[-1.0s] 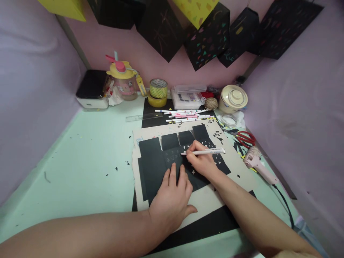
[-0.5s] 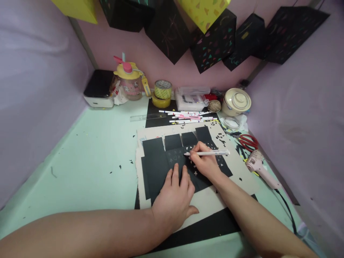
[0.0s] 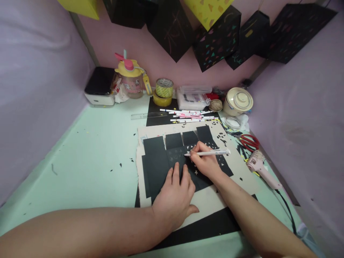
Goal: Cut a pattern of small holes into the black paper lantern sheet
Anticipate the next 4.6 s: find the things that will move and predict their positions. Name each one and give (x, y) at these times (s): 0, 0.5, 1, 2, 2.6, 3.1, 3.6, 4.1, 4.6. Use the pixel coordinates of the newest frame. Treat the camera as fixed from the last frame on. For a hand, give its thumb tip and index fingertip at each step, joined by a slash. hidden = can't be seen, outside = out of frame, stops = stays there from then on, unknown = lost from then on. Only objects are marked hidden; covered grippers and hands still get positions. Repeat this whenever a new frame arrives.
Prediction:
white pen: (207, 153) (208, 153) (206, 154) (219, 153) (236, 152) (237, 150) (249, 154) (235, 156) (210, 155)
right hand: (192, 152)/(197, 157) (192, 153)/(196, 158) (190, 153)/(195, 158) (202, 146)/(206, 153) (218, 136)/(220, 135) (216, 139)/(216, 143) (229, 142)/(226, 141) (213, 148)/(210, 151) (195, 155)/(195, 159)

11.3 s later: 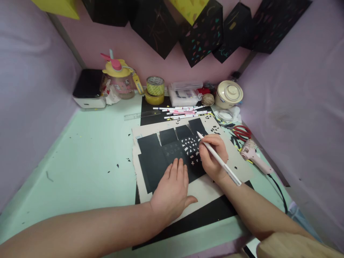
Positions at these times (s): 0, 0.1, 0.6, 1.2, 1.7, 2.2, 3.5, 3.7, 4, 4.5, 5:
white pen: (218, 158) (219, 158) (221, 155) (201, 152) (200, 152) (200, 152) (201, 152) (202, 152) (201, 152) (210, 152) (218, 152)
right hand: (203, 145)/(203, 141) (203, 145)/(203, 141) (201, 145)/(201, 142) (187, 151)/(191, 155) (186, 151)/(189, 156) (185, 153)/(190, 158) (186, 151)/(191, 156) (187, 151)/(192, 156) (187, 152)/(192, 157) (192, 148)/(196, 154) (201, 144)/(203, 148)

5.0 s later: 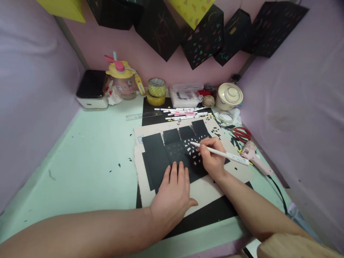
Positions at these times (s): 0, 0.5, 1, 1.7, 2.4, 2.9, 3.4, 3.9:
white pen: (219, 153) (203, 153) (199, 151) stops
right hand: (202, 145)/(203, 149) (188, 151)/(187, 152) (185, 152)/(186, 156) stops

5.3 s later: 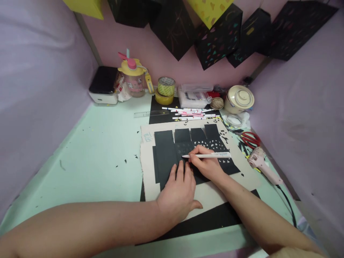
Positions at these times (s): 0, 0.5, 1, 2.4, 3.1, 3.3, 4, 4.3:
white pen: (206, 156) (206, 156) (208, 154) (228, 156) (206, 156) stops
left hand: (203, 204)/(192, 171) (202, 204)/(192, 171) (202, 204)/(191, 170) (204, 215)/(192, 175) (204, 212)/(192, 173) unknown
right hand: (191, 155)/(192, 159) (191, 155)/(192, 159) (193, 154)/(196, 159) (210, 147)/(209, 152) (191, 155)/(190, 159) stops

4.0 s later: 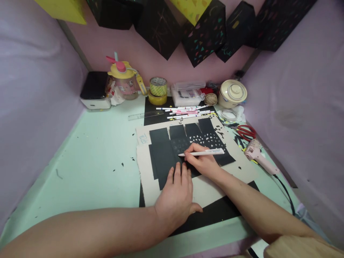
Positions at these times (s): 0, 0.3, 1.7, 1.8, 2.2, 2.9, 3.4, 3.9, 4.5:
white pen: (201, 153) (202, 154) (203, 152) (203, 153) (202, 154) (202, 154) (208, 151) (214, 145) (222, 137)
right hand: (186, 153)/(187, 158) (187, 153)/(189, 158) (187, 153)/(190, 157) (187, 153)/(190, 157) (187, 156)/(189, 160) (187, 155)/(188, 160) (193, 150)/(195, 155) unknown

